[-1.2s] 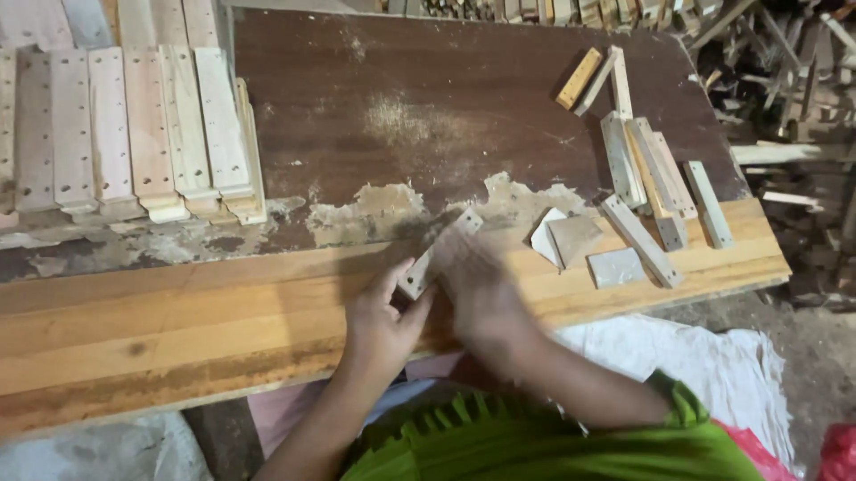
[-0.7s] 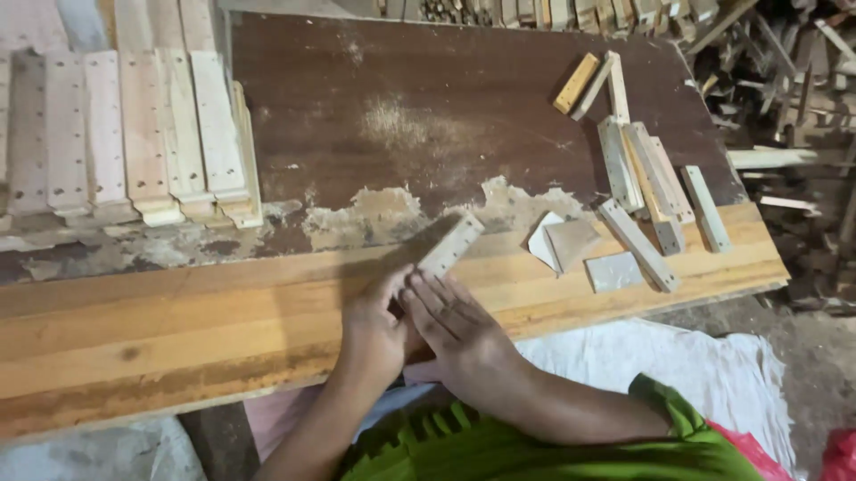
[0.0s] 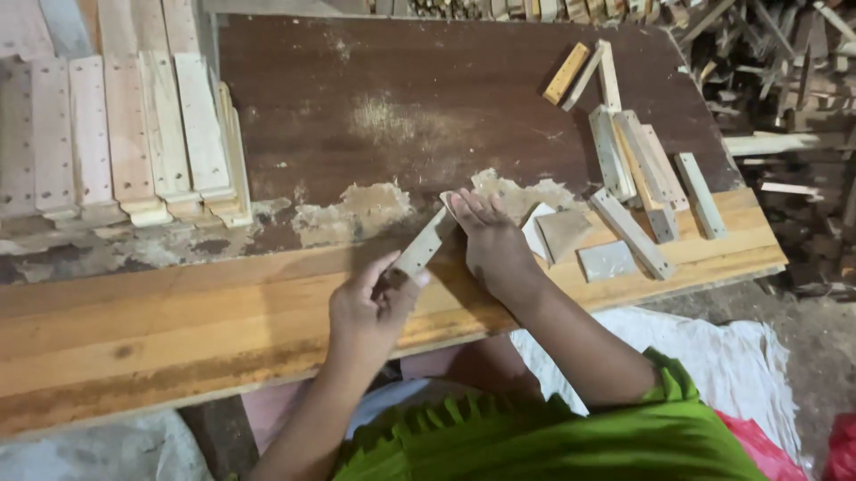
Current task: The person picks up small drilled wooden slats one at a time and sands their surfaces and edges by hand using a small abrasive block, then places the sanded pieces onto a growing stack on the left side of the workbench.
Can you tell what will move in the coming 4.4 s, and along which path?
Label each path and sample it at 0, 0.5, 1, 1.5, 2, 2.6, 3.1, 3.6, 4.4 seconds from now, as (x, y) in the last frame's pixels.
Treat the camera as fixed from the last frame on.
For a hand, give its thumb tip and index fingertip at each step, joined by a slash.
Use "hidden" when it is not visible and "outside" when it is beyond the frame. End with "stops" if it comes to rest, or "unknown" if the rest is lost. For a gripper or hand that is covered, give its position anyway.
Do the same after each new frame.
small drilled wooden slat: (427, 243) (434, 255) (428, 260) (430, 261) (432, 261) (425, 267) (419, 251) (428, 253) (392, 239)
brown sandpaper piece: (460, 208) (433, 239) (467, 213) (479, 228) (420, 284) (463, 226) (460, 211) (419, 254) (481, 145)
left hand: (419, 282)/(399, 256) (405, 286)/(401, 286) (409, 291)/(402, 284) (406, 297)/(405, 274) (414, 307)/(403, 281) (413, 304)/(397, 275) (413, 303)/(393, 273) (403, 302)/(393, 299) (370, 277)/(358, 255)
right hand: (471, 227)/(452, 195) (438, 269)/(425, 243) (472, 238)/(459, 205) (488, 246)/(467, 219) (417, 319)/(411, 276) (465, 246)/(453, 219) (477, 240)/(458, 206) (434, 282)/(418, 250) (481, 174)/(474, 152)

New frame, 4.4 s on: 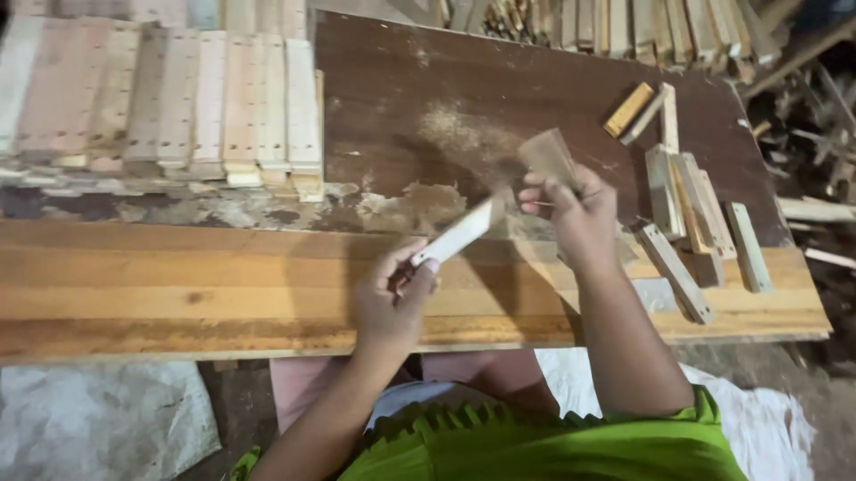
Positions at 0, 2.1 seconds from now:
brown sandpaper piece: (550, 160) (801, 200)
left hand: (432, 266)/(423, 243) (641, 221)/(620, 241)
right hand: (545, 188)/(542, 167) (789, 214)/(794, 224)

